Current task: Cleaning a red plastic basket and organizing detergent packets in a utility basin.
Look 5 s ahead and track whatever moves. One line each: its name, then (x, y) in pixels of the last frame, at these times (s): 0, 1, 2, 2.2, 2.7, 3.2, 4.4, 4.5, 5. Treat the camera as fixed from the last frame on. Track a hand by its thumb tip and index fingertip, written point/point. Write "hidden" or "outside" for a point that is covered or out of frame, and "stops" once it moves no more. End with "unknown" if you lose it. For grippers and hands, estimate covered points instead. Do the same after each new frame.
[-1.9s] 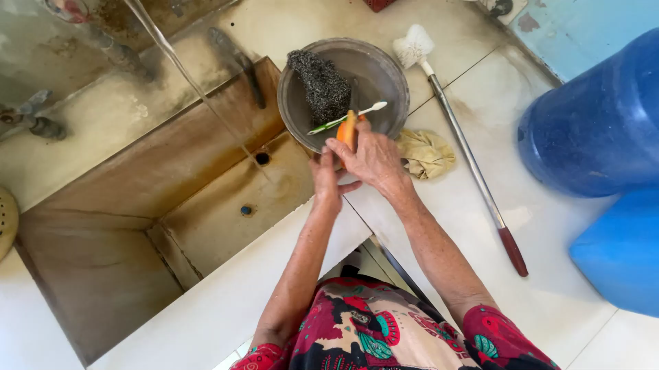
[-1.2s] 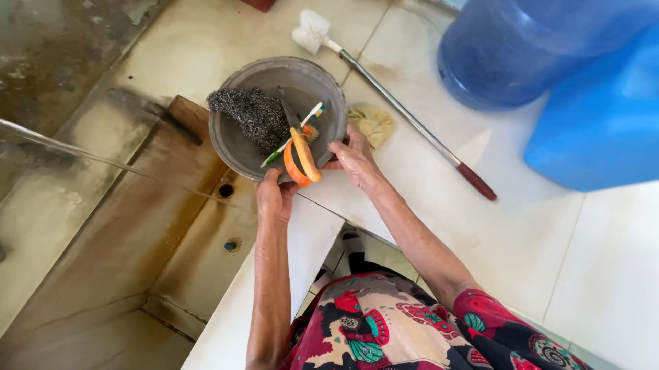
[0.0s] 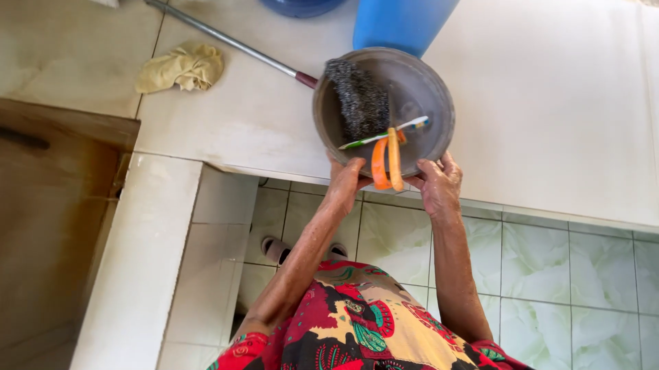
round gray basin with utensils: (383, 113) (439, 111) stops
left hand: (362, 160)/(341, 144) (190, 118)/(182, 105) outside outside outside outside outside (68, 7)/outside (63, 77)/(31, 63)
right hand: (420, 162)/(422, 143) (205, 111)/(195, 89) outside outside outside outside outside outside outside

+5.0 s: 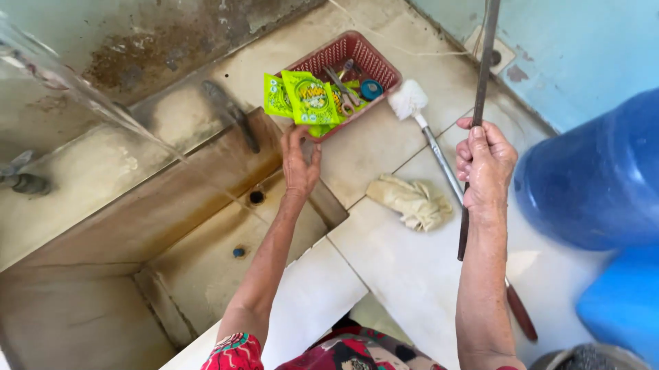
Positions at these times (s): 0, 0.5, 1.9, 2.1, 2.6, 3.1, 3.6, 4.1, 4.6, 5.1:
red plastic basket: (336, 85) (333, 81) (401, 331) (437, 345) (465, 332) (470, 326) (472, 363) stops
metal rod with scrubber tip: (479, 113) (443, 228) outside outside outside outside stops
green detergent packets: (302, 100) (300, 90) (359, 367) outside outside (432, 352) outside outside outside outside
pink-handled scissors: (343, 88) (338, 90) outside outside (470, 355) stops
light blue tape spool: (371, 89) (364, 86) (424, 280) (459, 301) (483, 297) (485, 291) stops
left hand: (319, 147)/(312, 131) (312, 109)/(290, 105) (348, 353)/(358, 314) (385, 368)/(387, 328) (415, 356)/(405, 321) (393, 320)/(380, 292) (397, 322)/(388, 297) (448, 356)/(437, 330) (445, 339)/(432, 309) (451, 308)/(449, 300)
right hand: (475, 127)/(462, 125) (445, 265)/(429, 260) outside outside outside (434, 312)/(473, 297) (525, 345)/(531, 338) (540, 364)/(546, 354) (546, 369)/(551, 359) (529, 369)/(543, 366)

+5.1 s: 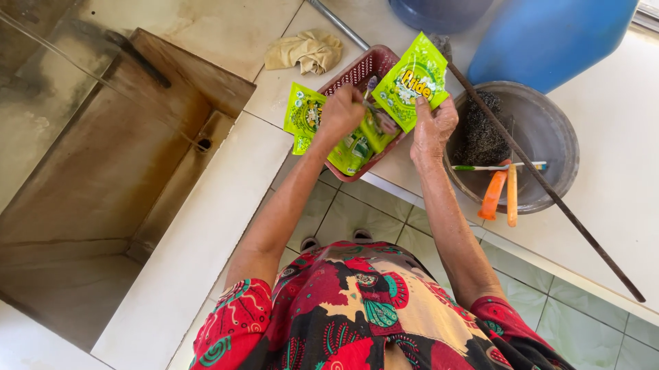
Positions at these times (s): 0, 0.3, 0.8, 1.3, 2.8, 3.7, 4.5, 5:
green detergent packets: (412, 82) (395, 84) (402, 84) (406, 83) (377, 95) (347, 86) (354, 95) (345, 99)
left hand: (358, 102)/(355, 97) (362, 73)/(362, 64) (365, 93)/(365, 70) (330, 161)/(344, 157) (304, 107)/(284, 102) (328, 95)/(327, 103) (313, 139)/(300, 158) (331, 102)/(341, 104)
right hand: (418, 98)/(426, 88) (410, 99)/(415, 85) (413, 97)/(410, 91) (419, 96)/(420, 83) (387, 102)/(390, 95) (368, 92)/(369, 78) (365, 104)/(368, 89) (356, 126)/(356, 98)

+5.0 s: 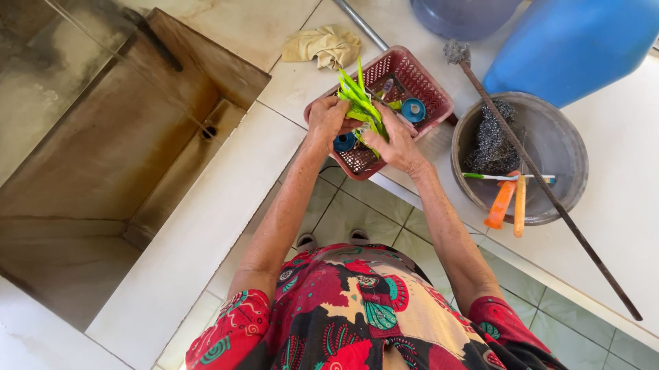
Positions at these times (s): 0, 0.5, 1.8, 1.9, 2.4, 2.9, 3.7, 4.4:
red plastic basket: (380, 111) (380, 111) (380, 111) (380, 111) (380, 111) (377, 100) (356, 82) (356, 82)
green detergent packets: (361, 101) (372, 96) (300, 125) (303, 125) (309, 115) (301, 117) (268, 119) (272, 110)
pink-handled scissors: hidden hidden hidden hidden (421, 103) (424, 109) (382, 104) (382, 104)
white and purple toothbrush: (403, 121) (403, 121) (403, 121) (403, 121) (403, 121) (403, 121) (332, 75) (390, 77)
left hand: (347, 102)/(356, 106) (355, 110)/(346, 97) (295, 136)/(300, 120) (298, 137)/(305, 122) (305, 128)/(308, 112) (295, 131)/(301, 115) (259, 130)/(269, 115) (264, 119)/(273, 109)
right hand: (370, 128)/(373, 101) (379, 112)/(384, 94) (394, 122)/(400, 99) (399, 119)/(401, 97) (428, 122)/(427, 102) (413, 133)/(427, 110) (372, 103)/(372, 96) (413, 125)/(419, 106)

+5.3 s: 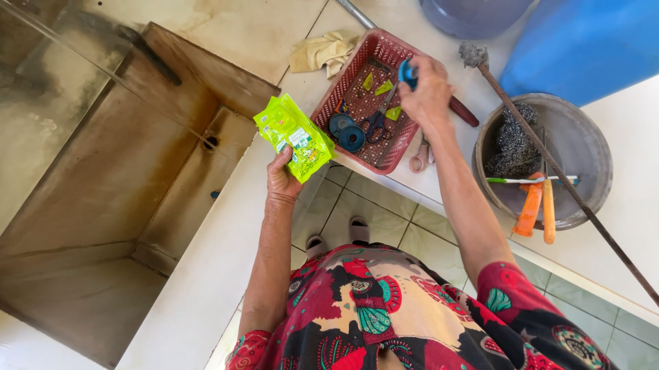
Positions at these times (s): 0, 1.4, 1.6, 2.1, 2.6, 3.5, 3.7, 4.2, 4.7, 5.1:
green detergent packets: (295, 137) (313, 136) (312, 136) (313, 137) (313, 137) (317, 140) stops
light blue tape spool: (408, 73) (491, 147) stops
dark blue tape spools: (347, 133) (340, 115) (351, 120) (427, 124) (484, 130) (493, 143) stops
dark-handled scissors: (379, 119) (379, 119) (379, 119) (379, 119) (379, 119) (379, 119) (378, 113) (370, 113) (451, 121) (441, 131)
left hand: (288, 148)/(294, 134) (303, 145)/(315, 131) (302, 144)/(312, 130) (303, 144)/(313, 132) (302, 146)/(312, 133) (308, 149)/(316, 134) stops
right hand: (404, 86)/(412, 66) (338, 130)/(346, 97) (350, 123)/(359, 102) (446, 97)/(429, 105) (499, 110)/(484, 108) (376, 127)/(385, 103) (380, 128)/(388, 96) (377, 129)/(384, 97) (460, 135)/(459, 127) (432, 140)/(437, 124)

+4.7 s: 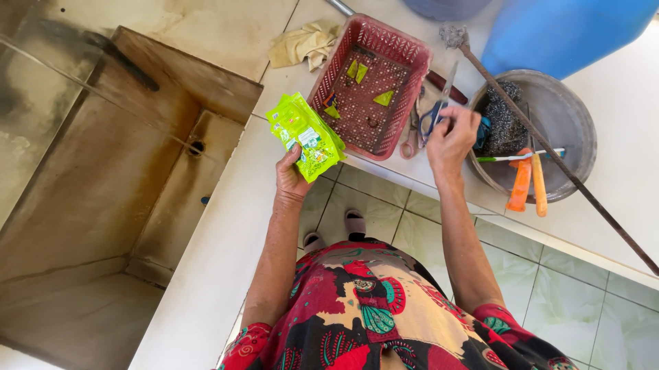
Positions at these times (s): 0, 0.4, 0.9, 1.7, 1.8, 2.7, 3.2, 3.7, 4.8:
red plastic basket: (369, 86) (369, 86) (367, 92) (256, 122) (239, 135) outside outside outside (84, 165)
green detergent packets: (306, 137) (307, 136) (306, 137) (225, 239) (221, 252) outside outside outside outside
dark-handled scissors: (438, 108) (429, 119) (423, 130) stops
left hand: (297, 147)/(307, 131) (298, 146)/(307, 131) (297, 147)/(307, 134) (222, 258)/(221, 235) (218, 270)/(216, 248) outside/(114, 367) outside outside outside
right hand: (448, 122)/(445, 114) (420, 130)/(424, 113) (360, 167)/(360, 152) (298, 172)/(300, 162) (287, 186)/(288, 176) unknown

